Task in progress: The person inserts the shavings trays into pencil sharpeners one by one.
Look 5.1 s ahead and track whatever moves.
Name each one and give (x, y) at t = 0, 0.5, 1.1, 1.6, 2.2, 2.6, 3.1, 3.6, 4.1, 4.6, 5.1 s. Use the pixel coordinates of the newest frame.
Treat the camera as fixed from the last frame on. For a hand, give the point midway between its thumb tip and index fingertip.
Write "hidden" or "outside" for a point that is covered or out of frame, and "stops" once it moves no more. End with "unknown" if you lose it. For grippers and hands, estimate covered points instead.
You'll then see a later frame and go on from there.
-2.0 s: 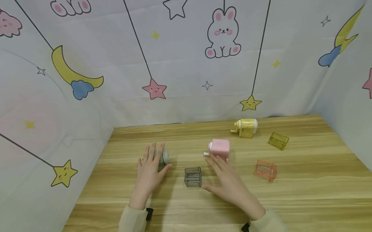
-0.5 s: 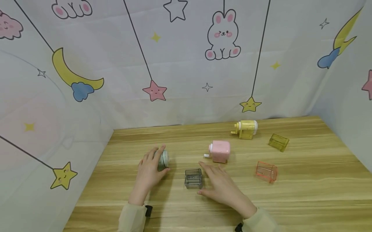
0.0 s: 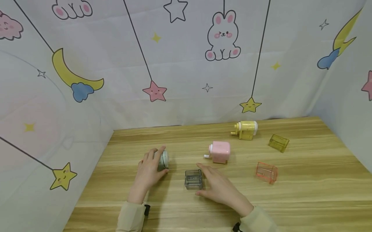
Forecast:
mint green pencil sharpener: (162, 160) (162, 160) (161, 161) (162, 161) (166, 164) (169, 166) (172, 167) (174, 167) (175, 169) stops
left hand: (164, 157) (164, 158) (161, 159) (161, 160) (165, 162) (169, 164) (171, 165) (173, 167) (174, 167) stops

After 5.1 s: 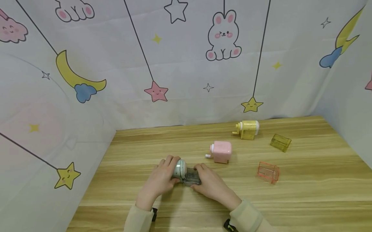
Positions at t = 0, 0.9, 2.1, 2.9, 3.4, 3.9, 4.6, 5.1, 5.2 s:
right hand: (189, 176) (190, 175) (186, 173) (184, 174) (185, 172) (184, 171) (181, 170) stops

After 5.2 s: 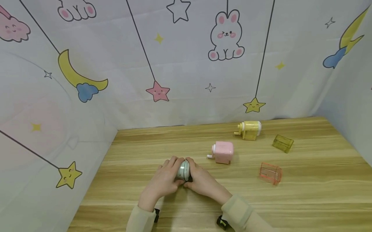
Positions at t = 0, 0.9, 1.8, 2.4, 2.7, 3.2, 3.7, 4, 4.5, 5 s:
left hand: (181, 169) (181, 169) (181, 169) (184, 168) (185, 168) (188, 168) (191, 165) (191, 164) (196, 162) (203, 157)
right hand: (182, 169) (181, 170) (180, 170) (182, 169) (183, 168) (188, 170) (196, 173) (204, 172) (217, 170) (226, 167)

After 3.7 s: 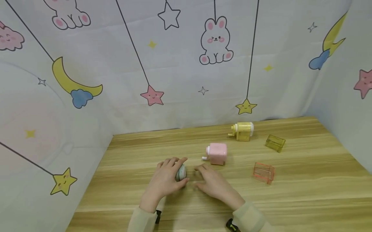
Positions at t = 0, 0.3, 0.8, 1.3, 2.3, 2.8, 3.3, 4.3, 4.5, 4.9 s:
left hand: (185, 167) (186, 166) (190, 163) (197, 159) (209, 153) (214, 152) (216, 150) (219, 150) stops
right hand: (191, 174) (199, 174) (212, 171) (221, 168) (237, 161) (244, 161) (247, 164) (255, 171) (256, 172) (257, 173)

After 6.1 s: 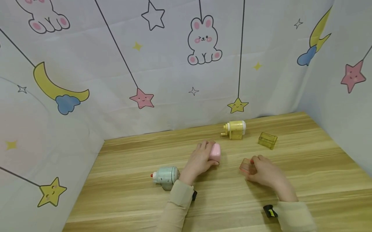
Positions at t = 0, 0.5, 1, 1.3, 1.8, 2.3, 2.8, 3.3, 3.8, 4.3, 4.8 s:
pink pencil sharpener: (214, 153) (218, 154) (222, 156) (225, 157) (228, 159) (229, 160) stops
clear orange shavings tray: (248, 168) (244, 167) (243, 167) (242, 167) stops
left hand: (213, 152) (217, 153) (221, 155) (223, 156) (226, 159) (228, 160) stops
right hand: (244, 170) (240, 170) (239, 169) (238, 168) (236, 168) (234, 169) (233, 168) (232, 166) stops

